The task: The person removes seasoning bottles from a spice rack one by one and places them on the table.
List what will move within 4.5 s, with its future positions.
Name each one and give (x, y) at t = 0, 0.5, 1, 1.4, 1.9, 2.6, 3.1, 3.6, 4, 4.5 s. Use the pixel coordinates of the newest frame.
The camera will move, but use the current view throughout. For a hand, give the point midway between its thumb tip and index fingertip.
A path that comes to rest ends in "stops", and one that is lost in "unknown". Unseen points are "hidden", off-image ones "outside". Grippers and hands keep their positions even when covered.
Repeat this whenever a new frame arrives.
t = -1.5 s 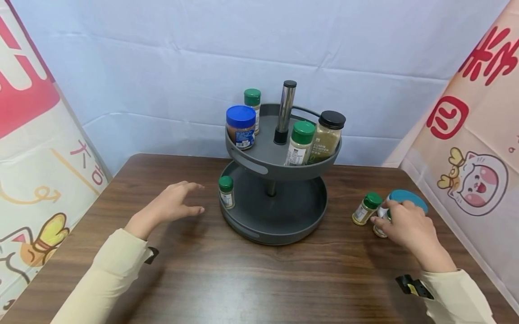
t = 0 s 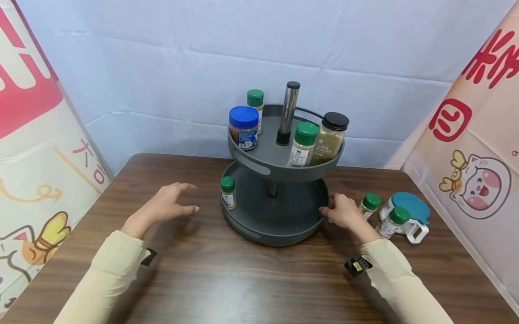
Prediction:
small green-capped spice bottle: (229, 193) (229, 193) (229, 193) (229, 193) (229, 194) (230, 193) (229, 189) (230, 187) (227, 184) (219, 182)
left hand: (204, 197) (210, 195) (222, 191) (230, 187) (237, 185) (238, 184) (238, 179) (240, 177) (235, 174) (227, 173)

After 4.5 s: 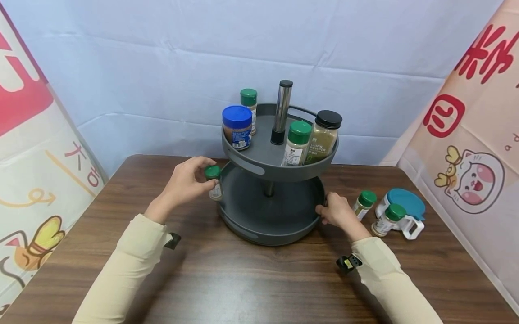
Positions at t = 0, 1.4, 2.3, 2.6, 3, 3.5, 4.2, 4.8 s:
small green-capped spice bottle: (214, 183) (200, 198) stops
left hand: (222, 174) (207, 189) (209, 175) (210, 166) (217, 157) (221, 142) (232, 122) (248, 117)

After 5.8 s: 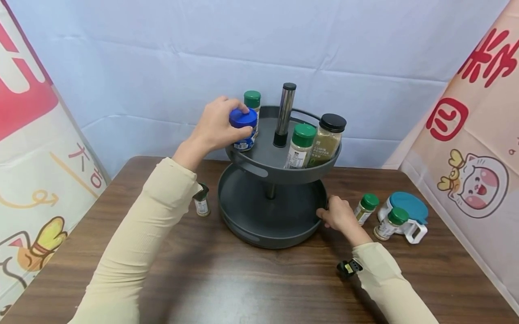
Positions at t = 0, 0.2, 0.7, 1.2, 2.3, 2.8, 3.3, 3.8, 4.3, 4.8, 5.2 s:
blue-lidded jar: (243, 129) (244, 124) (241, 114) (225, 112) (190, 140) (185, 152) (177, 164) (178, 181) (181, 193) (180, 197) (181, 197)
left hand: (255, 120) (255, 115) (253, 104) (237, 102) (198, 132) (193, 144) (185, 157) (187, 173) (188, 186) stops

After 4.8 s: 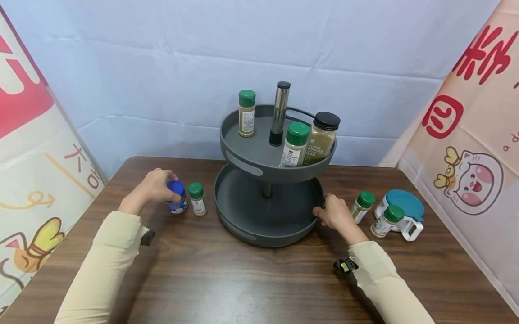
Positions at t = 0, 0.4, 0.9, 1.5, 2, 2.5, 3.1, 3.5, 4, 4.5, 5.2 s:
left hand: (184, 189) (184, 189) (186, 188) (192, 174) (200, 176) (213, 178) (222, 178) (230, 182) (233, 192) (230, 195) (224, 205)

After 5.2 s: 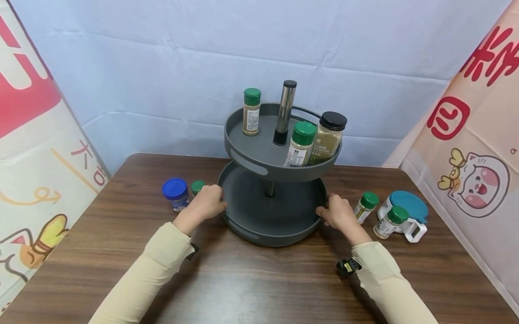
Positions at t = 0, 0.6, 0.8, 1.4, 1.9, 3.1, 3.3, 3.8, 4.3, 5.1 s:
black-lidded glass spice jar: (328, 139) (328, 139) (328, 139) (328, 139) (328, 139) (328, 139) (327, 139) (327, 139) (328, 139) (339, 123)
right hand: (328, 204) (328, 206) (328, 203) (345, 187) (355, 170) (340, 121) (332, 123) (327, 126) (327, 126) (341, 107)

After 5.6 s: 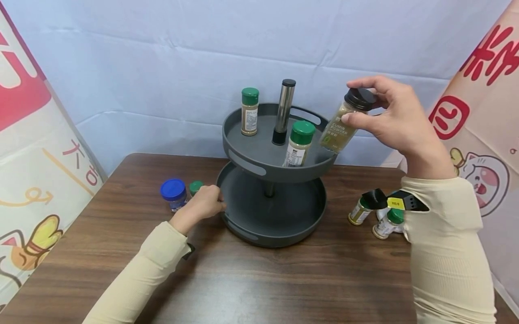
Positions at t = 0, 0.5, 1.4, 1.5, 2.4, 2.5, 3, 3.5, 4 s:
black-lidded glass spice jar: (347, 120) (360, 127) (365, 162) (363, 166) (370, 204) (370, 209) (371, 226) (371, 232) (371, 231)
right hand: (352, 102) (367, 109) (370, 150) (369, 155) (376, 197) (377, 202) (379, 218) (379, 224) (378, 223)

